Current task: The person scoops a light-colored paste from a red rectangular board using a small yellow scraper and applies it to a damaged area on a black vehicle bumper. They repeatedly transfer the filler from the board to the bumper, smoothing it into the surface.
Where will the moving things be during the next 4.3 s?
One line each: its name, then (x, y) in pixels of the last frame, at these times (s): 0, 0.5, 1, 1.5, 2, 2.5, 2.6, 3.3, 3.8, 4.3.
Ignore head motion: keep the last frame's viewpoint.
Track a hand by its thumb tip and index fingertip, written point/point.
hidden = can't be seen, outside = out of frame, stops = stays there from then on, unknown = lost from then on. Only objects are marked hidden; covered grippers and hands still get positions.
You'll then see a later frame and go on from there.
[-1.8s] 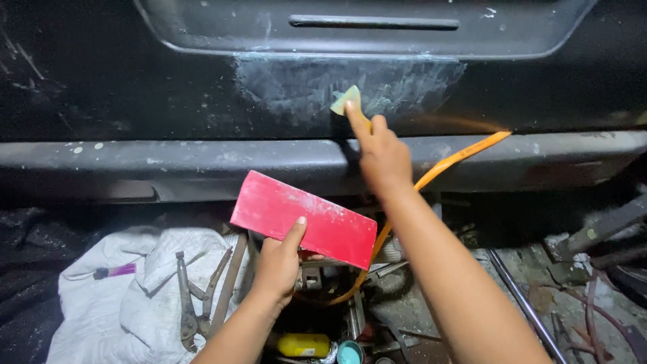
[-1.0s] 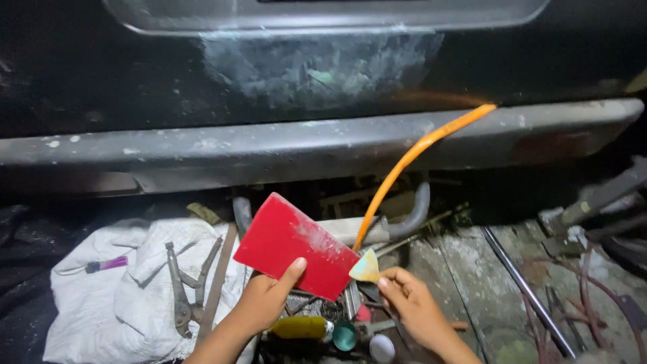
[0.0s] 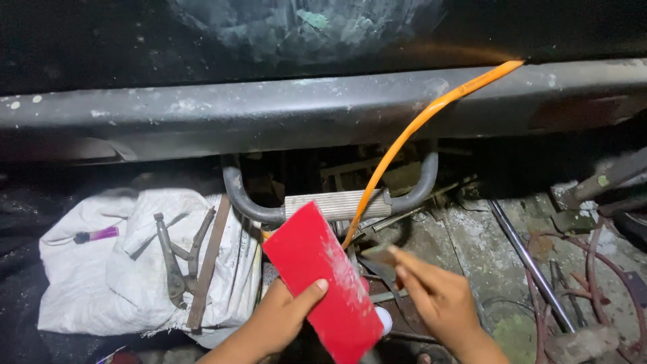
red rectangular board: (322, 280) (271, 244) (343, 311) (355, 311) (305, 276) (313, 295) (306, 292) (296, 283) (315, 298) (321, 304)
small yellow scraper: (385, 257) (401, 261) (358, 267) (362, 266) (379, 272) (359, 284) (367, 271) (368, 281) (360, 286) (367, 276)
left hand: (323, 282)/(329, 279) (274, 258)/(287, 253) (319, 327)/(346, 277) (322, 324)/(346, 281) (307, 279)/(315, 282) (309, 297)/(322, 288) (295, 291)/(311, 286) (306, 297)/(314, 285) (324, 310)/(332, 303) (311, 298)/(323, 300)
right hand: (403, 275)/(396, 252) (412, 275)/(403, 264) (371, 287)/(361, 280) (371, 295)/(363, 277) (396, 291)/(387, 269) (381, 300)/(366, 279) (395, 285)/(372, 269) (375, 288)/(367, 280) (368, 291)/(362, 290) (385, 290)/(373, 271)

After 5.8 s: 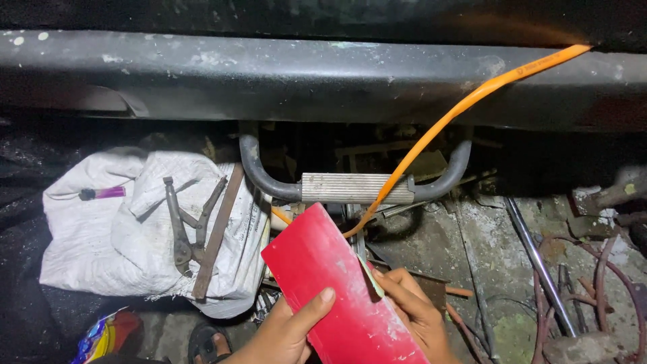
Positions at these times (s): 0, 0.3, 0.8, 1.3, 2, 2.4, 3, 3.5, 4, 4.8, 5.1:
red rectangular board: (338, 293) (334, 288) (327, 284) (289, 254) (312, 287) (320, 291) (332, 283) (328, 291) (317, 279) (315, 288) (314, 287)
small yellow scraper: (372, 281) (375, 282) (374, 285) (437, 241) (382, 272) (380, 273) (403, 270) (374, 297) (388, 279) stops
left hand: (330, 289)/(343, 273) (327, 283)/(339, 266) (320, 282)/(329, 263) (295, 270)/(298, 251) (309, 314)/(333, 288) (343, 294)/(350, 274) (343, 295)/(344, 285) (322, 284)/(329, 264) (308, 277)/(317, 266) (341, 295)/(355, 279) (337, 298)/(344, 277)
right hand: (392, 304)/(375, 271) (392, 302)/(378, 273) (386, 310)/(379, 276) (445, 265)/(437, 243) (395, 283)/(385, 269) (392, 282)/(382, 271) (418, 284)/(406, 269) (398, 306)/(385, 282) (416, 292)/(401, 272) (405, 287)/(393, 281) (402, 287)/(389, 282)

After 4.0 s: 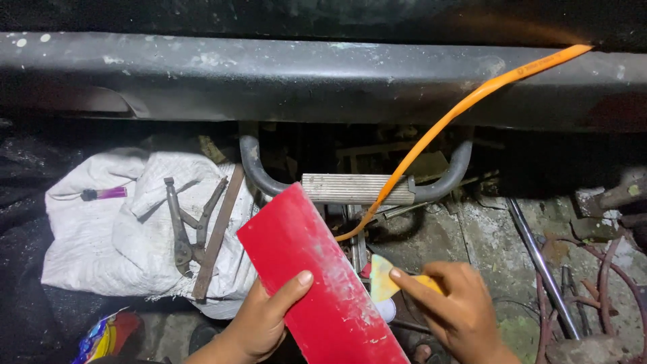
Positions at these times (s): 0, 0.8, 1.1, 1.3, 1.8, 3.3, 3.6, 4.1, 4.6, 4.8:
red rectangular board: (316, 279) (314, 288) (313, 287) (314, 282) (315, 279) (324, 284) (330, 289) (324, 284) (315, 271) (318, 275)
left hand: (307, 276)/(317, 266) (340, 294)/(354, 278) (336, 297)/(344, 277) (329, 298)/(338, 280) (331, 295)/(333, 286) (330, 277)/(329, 274) (323, 274)/(330, 261) (312, 270)/(322, 253) (320, 280)/(323, 270) (327, 287)/(329, 276)
right hand: (417, 292)/(401, 272) (405, 287)/(393, 281) (402, 287)/(389, 282) (404, 287)/(390, 281) (401, 287)/(389, 280) (411, 297)/(400, 280) (406, 295)/(395, 274) (409, 294)/(399, 273) (401, 292)/(391, 284) (396, 292)/(385, 285)

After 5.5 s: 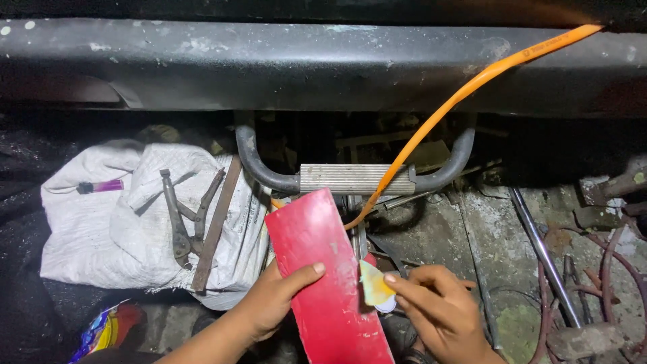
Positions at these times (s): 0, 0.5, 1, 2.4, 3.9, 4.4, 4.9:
red rectangular board: (327, 281) (323, 278) (319, 264) (321, 273) (324, 269) (331, 280) (330, 278)
small yellow scraper: (381, 287) (388, 264) (383, 266) (390, 278) (370, 275) (382, 267) (375, 275)
left hand: (321, 268)/(327, 255) (318, 271)/(326, 259) (329, 278)/(331, 267) (309, 254)/(315, 245) (335, 281)/(338, 274) (338, 283)/(342, 284) (321, 264)/(329, 253)
right hand: (406, 295)/(396, 273) (413, 283)/(401, 261) (399, 276)/(389, 268) (415, 287)/(401, 267) (382, 282)/(375, 277) (393, 279)/(387, 271) (402, 292)/(389, 270)

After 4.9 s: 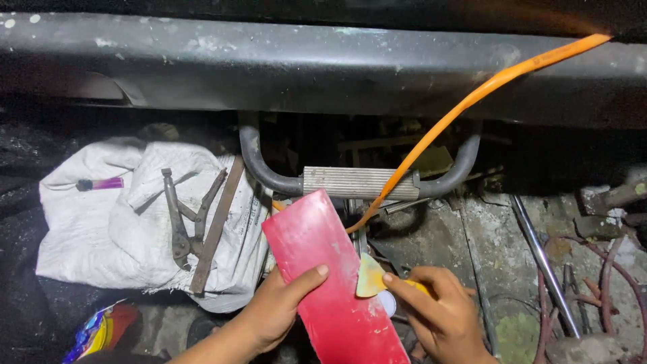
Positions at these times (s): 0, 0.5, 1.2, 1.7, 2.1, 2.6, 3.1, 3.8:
red rectangular board: (332, 281) (318, 273) (326, 278) (330, 287) (309, 256) (308, 263) (328, 286) (328, 284)
small yellow scraper: (377, 279) (392, 261) (385, 285) (389, 290) (402, 287) (381, 275) (376, 282) (371, 278)
left hand: (323, 267)/(331, 256) (317, 272)/(322, 258) (331, 275)/(336, 265) (330, 275)/(337, 267) (316, 259)/(322, 250) (318, 267)/(309, 252) (344, 298)/(340, 282) (347, 303)/(341, 284)
right hand: (404, 297)/(391, 274) (418, 280)/(406, 258) (401, 295)/(392, 279) (405, 295)/(394, 288) (420, 296)/(410, 284) (395, 284)/(385, 279) (389, 289)/(381, 280) (383, 288)/(375, 285)

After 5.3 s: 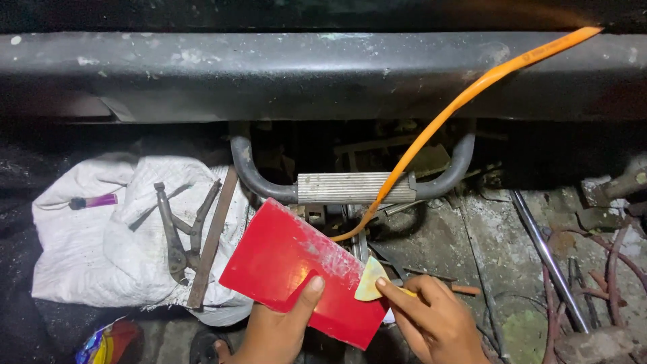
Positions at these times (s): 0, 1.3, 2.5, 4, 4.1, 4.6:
red rectangular board: (305, 273) (335, 305) (325, 288) (327, 297) (316, 282) (320, 290)
small yellow scraper: (377, 283) (369, 290) (381, 298) (399, 290) (397, 299) (381, 307)
left hand: (318, 277)/(307, 260) (355, 322)/(354, 292) (337, 301)/(337, 281) (337, 304)/(341, 293) (321, 284)/(322, 275) (324, 290)/(327, 282)
right hand: (396, 304)/(383, 276) (392, 315)/(378, 287) (388, 301)/(384, 311) (409, 298)/(405, 306) (406, 303)/(404, 314) (390, 308)/(388, 309)

